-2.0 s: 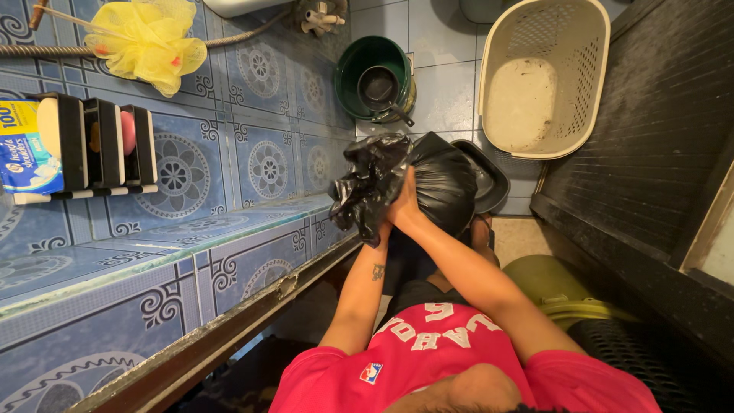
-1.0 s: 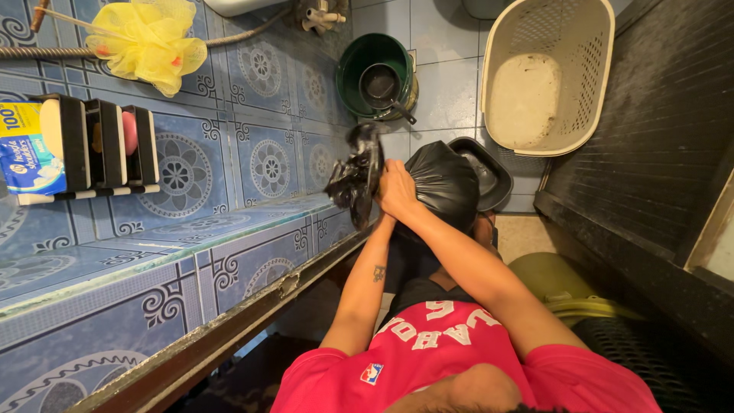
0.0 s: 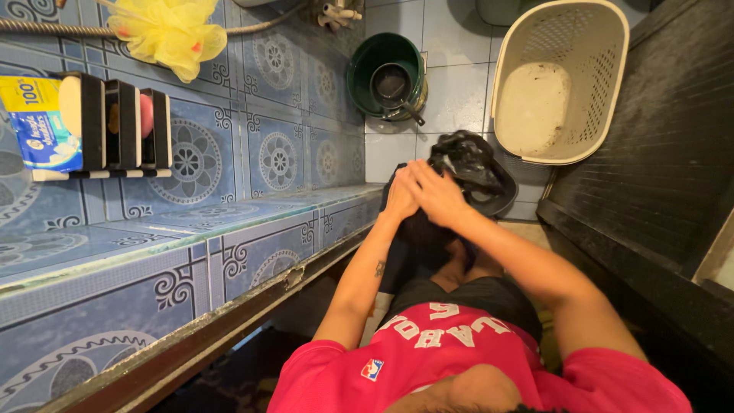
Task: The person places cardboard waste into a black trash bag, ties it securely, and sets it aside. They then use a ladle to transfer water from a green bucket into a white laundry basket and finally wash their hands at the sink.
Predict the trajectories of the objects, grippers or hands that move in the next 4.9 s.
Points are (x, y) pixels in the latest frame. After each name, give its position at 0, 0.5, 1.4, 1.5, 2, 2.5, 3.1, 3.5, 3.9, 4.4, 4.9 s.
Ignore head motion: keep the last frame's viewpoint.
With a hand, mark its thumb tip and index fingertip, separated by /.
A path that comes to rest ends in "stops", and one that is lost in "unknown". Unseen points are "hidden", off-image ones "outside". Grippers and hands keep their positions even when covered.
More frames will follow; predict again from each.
black trash bag: (442, 189) (425, 185) (435, 171) (437, 171) (419, 171) (420, 188) (435, 198) (438, 195) (453, 196) (458, 163) (437, 160)
left hand: (425, 184)/(422, 170) (416, 183)/(421, 173) (421, 171)/(415, 155) (416, 169)/(407, 151) (443, 197)/(438, 196) (402, 192)/(402, 189) (402, 196)/(403, 193) (423, 206)/(413, 204) (432, 194)/(425, 201) (426, 170)/(448, 173) (415, 166)/(443, 162)
right hand: (428, 203)/(402, 172) (443, 193)/(440, 177) (411, 182)/(412, 189) (405, 177)/(406, 185) (407, 163)/(401, 177) (416, 167)/(413, 180) (442, 166)/(439, 153) (439, 179)/(431, 162) (442, 180)/(434, 170) (461, 175)/(459, 168) (454, 185)/(457, 170)

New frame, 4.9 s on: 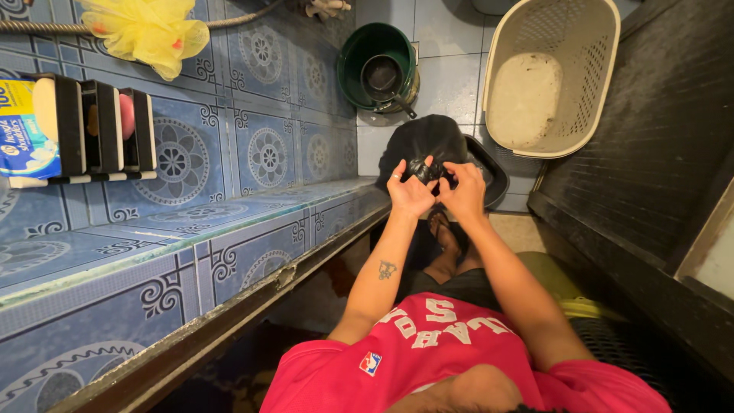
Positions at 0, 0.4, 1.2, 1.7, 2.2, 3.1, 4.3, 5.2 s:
black trash bag: (424, 155) (421, 153) (414, 149) (400, 162) (413, 170) (433, 178) (426, 181) (399, 243)
left hand: (403, 161)/(431, 157) (410, 166)/(434, 157) (425, 172)/(437, 169) (414, 200)/(425, 189) (415, 205)/(423, 203) (422, 206)/(413, 202) (422, 216)/(416, 210) (389, 257)/(390, 256)
right hand: (441, 179)/(445, 165) (429, 180)/(437, 161) (429, 170)/(435, 148) (420, 183)/(414, 172) (418, 198)/(411, 189) (429, 213)/(416, 198) (428, 218)/(416, 203) (460, 217)/(459, 208)

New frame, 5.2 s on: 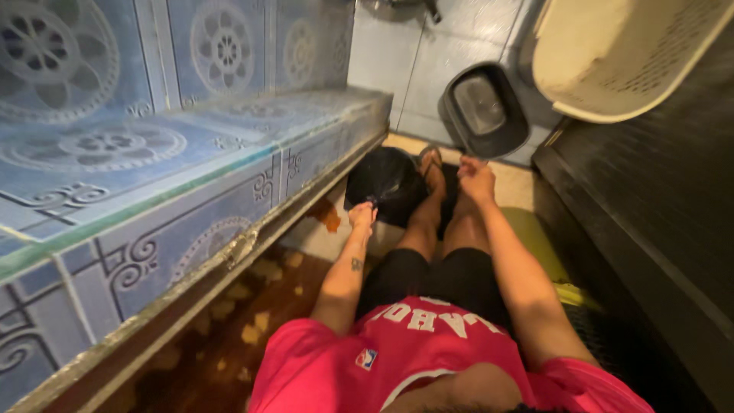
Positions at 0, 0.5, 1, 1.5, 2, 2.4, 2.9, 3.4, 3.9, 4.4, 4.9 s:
black trash bag: (385, 184) (396, 168) (378, 158) (338, 217) (270, 32) outside outside (320, 156) stops
left hand: (372, 197)/(373, 196) (379, 187)/(380, 186) (385, 184)/(388, 183) (358, 208)/(357, 204) (309, 43)/(307, 34) outside outside outside (321, 123)/(321, 108) (397, 143)/(401, 133) (486, 96)/(488, 93)
right hand: (462, 166)/(463, 155) (411, 191)/(405, 164) (389, 202)/(379, 181) (340, 231)/(349, 218) (302, 49)/(314, 33) outside outside outside (332, 109)/(333, 99) (443, 148)/(445, 137) (544, 96)/(551, 92)

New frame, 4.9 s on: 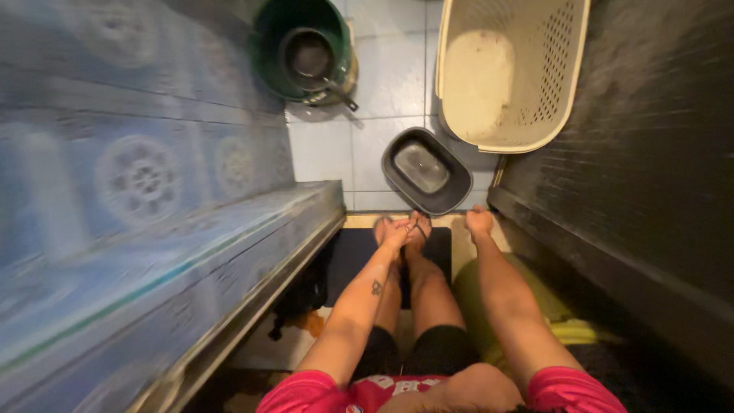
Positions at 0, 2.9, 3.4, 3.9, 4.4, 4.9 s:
black water ladle: (310, 57) (310, 57) outside outside outside outside
right hand: (468, 205)/(473, 198) (356, 72)/(355, 67) (347, 72)/(358, 49) (321, 38)/(324, 29) (323, 33)/(326, 28) (349, 57)/(345, 57)

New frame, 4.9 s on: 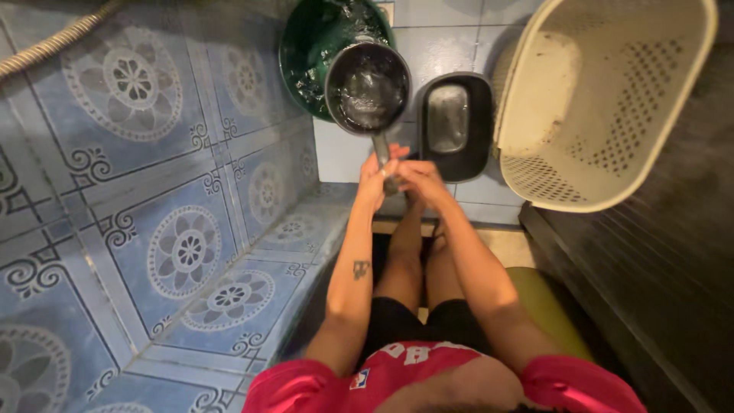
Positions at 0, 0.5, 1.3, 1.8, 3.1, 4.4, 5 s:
black water ladle: (368, 89) (442, 206) (442, 252) (448, 250) (523, 235) (640, 219) outside
left hand: (394, 162)/(395, 146) (430, 270)/(431, 256) (433, 315)/(432, 301) (435, 316)/(435, 302) (494, 307)/(487, 292) (560, 289)/(565, 270) (637, 269)/(673, 249)
right hand: (404, 166)/(398, 158) (490, 170)/(485, 161) (472, 188)/(472, 191) (466, 184)/(462, 177) (535, 186)/(526, 186) (610, 168)/(596, 167) (665, 147)/(650, 144)

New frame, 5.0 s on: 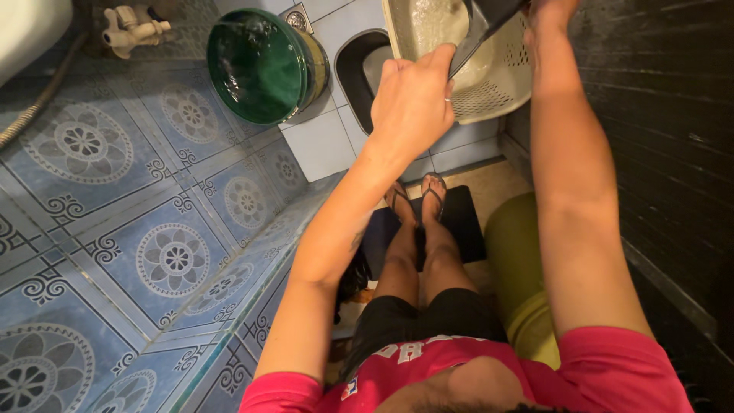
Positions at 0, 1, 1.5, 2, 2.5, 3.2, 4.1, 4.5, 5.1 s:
black water ladle: (491, 16) (339, 52) (337, 130) (338, 142) (347, 146) (343, 157) (352, 156) stops
white laundry basket: (464, 55) (464, 55) (470, 58) (465, 66) (462, 82) (464, 79) (456, 75) (456, 72) (464, 66)
left hand: (441, 93)/(451, 57) (366, 147)/(357, 129) (363, 197)/(360, 189) (365, 204)/(362, 198) (372, 209)/(368, 200) (370, 216)/(365, 208) (375, 214)/(372, 207) stops
right hand: outside (500, 86)/(502, 76) (479, 112)/(480, 106) (480, 114)/(479, 107) (479, 160)/(472, 154) (484, 127)/(481, 124) (478, 119)/(474, 115) (476, 115)/(473, 111) (483, 95)/(478, 89)

